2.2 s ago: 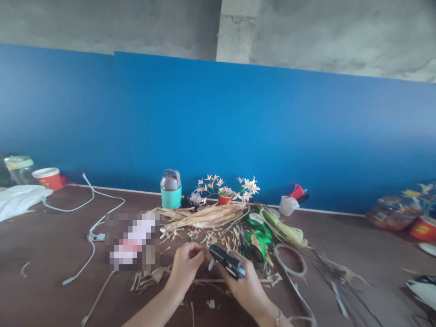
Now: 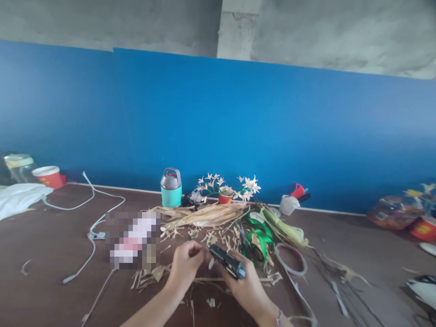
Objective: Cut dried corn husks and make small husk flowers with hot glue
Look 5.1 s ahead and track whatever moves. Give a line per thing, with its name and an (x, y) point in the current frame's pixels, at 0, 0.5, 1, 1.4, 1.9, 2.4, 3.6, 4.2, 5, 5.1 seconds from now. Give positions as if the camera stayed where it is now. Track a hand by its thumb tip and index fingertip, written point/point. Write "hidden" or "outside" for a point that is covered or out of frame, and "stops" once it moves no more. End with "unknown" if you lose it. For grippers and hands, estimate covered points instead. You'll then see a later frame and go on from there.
black hot glue gun: (227, 261) (227, 260) (227, 261) (231, 258) (226, 269) (286, 265) stops
small corn husk flower: (205, 247) (205, 247) (205, 247) (206, 244) (205, 241) (204, 239) (198, 234) (197, 232) (202, 240) (202, 241)
small corn husk petal: (211, 263) (211, 263) (211, 263) (211, 263) (211, 263) (211, 263) hidden hidden (205, 237) (205, 237)
left hand: (207, 248)/(208, 257) (207, 248)/(207, 258) (207, 248)/(208, 257) (206, 248)/(210, 255) (201, 245)/(203, 252) (203, 242)/(203, 249) (198, 239)/(198, 245) (195, 237)/(197, 242) (198, 247)/(201, 253) (199, 248)/(202, 255)
right hand: (220, 263)/(218, 264) (221, 264)/(219, 266) (220, 264)/(219, 263) (222, 261)/(221, 257) (232, 278)/(226, 275) (298, 283)/(295, 275) (202, 266)/(196, 264) (203, 255)/(198, 256) (214, 240)/(208, 238) (213, 240)/(208, 237)

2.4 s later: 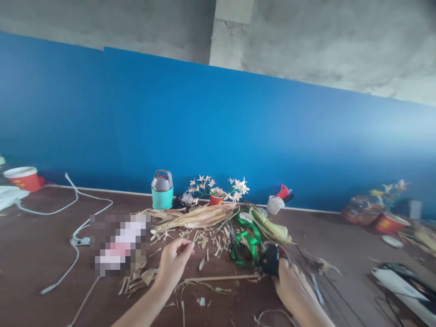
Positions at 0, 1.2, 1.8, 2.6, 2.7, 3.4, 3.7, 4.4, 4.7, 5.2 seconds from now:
small corn husk flower: (195, 240) (189, 235) (188, 233) (193, 241) (193, 241) (195, 241) (195, 241) (195, 241) (198, 240) (199, 240)
small corn husk petal: (202, 264) hidden hidden (196, 238) (196, 238) (197, 238) (197, 238) (196, 238) hidden hidden
left hand: (194, 243)/(194, 250) (189, 240)/(190, 246) (187, 238)/(188, 243) (189, 248)/(192, 254) (190, 249)/(193, 255) (191, 251)/(195, 257) (192, 251)/(196, 256) (192, 249)/(195, 256) (196, 243)/(197, 249) (201, 246)/(200, 246)
right hand: (282, 277)/(280, 270) (193, 266)/(187, 265) (194, 256)/(189, 257) (205, 240)/(199, 238) (204, 240)/(199, 238) (204, 241)/(199, 238) (205, 241)/(199, 238) (202, 243)/(198, 237) (206, 232)/(203, 231) (204, 234)/(204, 241)

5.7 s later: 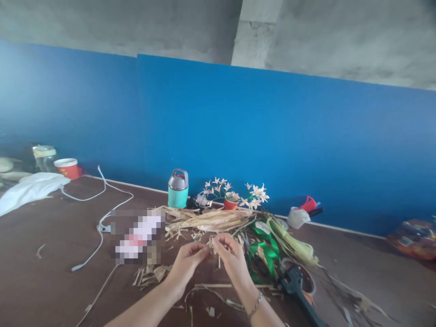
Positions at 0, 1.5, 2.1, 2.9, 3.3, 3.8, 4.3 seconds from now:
left hand: (211, 246)/(210, 257) (213, 251)/(210, 260) (213, 254)/(209, 260) (215, 253)/(213, 258) (215, 252)/(213, 256) (215, 252)/(213, 257) (213, 258)/(215, 263)

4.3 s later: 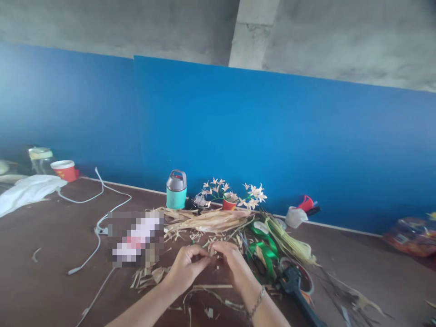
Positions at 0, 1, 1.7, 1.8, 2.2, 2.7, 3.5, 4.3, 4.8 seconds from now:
black hot glue gun: (292, 282) (292, 282) (292, 282) (292, 282) (292, 282) (291, 284) (227, 266) (227, 271) (229, 272)
small corn husk flower: (211, 251) (210, 245) (213, 245) (213, 245) (212, 246) (214, 247) (208, 240) (210, 244) (210, 245)
left hand: (211, 259)/(213, 264) (210, 251)/(211, 255) (213, 254)/(210, 256) (213, 254)/(209, 258) (210, 252)/(208, 261) (211, 251)/(210, 260) (205, 245)/(203, 256) (207, 249)/(205, 259) (208, 249)/(205, 260)
right hand: (215, 246)/(213, 251) (217, 235)/(213, 245) (217, 238)/(218, 244) (217, 238)/(218, 243) (229, 230)/(225, 231) (303, 306)/(302, 291) (227, 271)/(226, 272) (229, 276)/(227, 278) (229, 276)/(228, 279)

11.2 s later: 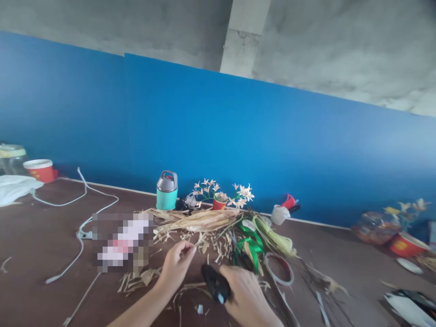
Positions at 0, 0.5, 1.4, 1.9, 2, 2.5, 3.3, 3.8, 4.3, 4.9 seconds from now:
black hot glue gun: (217, 283) (281, 276) (276, 278) stops
small corn husk flower: (200, 241) (200, 239) (196, 232) (197, 233) (197, 233) (196, 234) (196, 234) (196, 234) (196, 235) (197, 240)
small corn husk petal: hidden hidden hidden hidden (205, 248) (206, 233) (205, 234) (204, 249) (206, 238) (199, 237)
right hand: (228, 283)/(223, 283) (294, 297)/(288, 278) (209, 249)/(205, 242) (209, 247)/(208, 244) (209, 248)/(208, 246) (209, 235)/(209, 237) (209, 238)/(205, 238) (210, 246)/(208, 244) (210, 239)/(210, 242) (208, 239)/(203, 241)

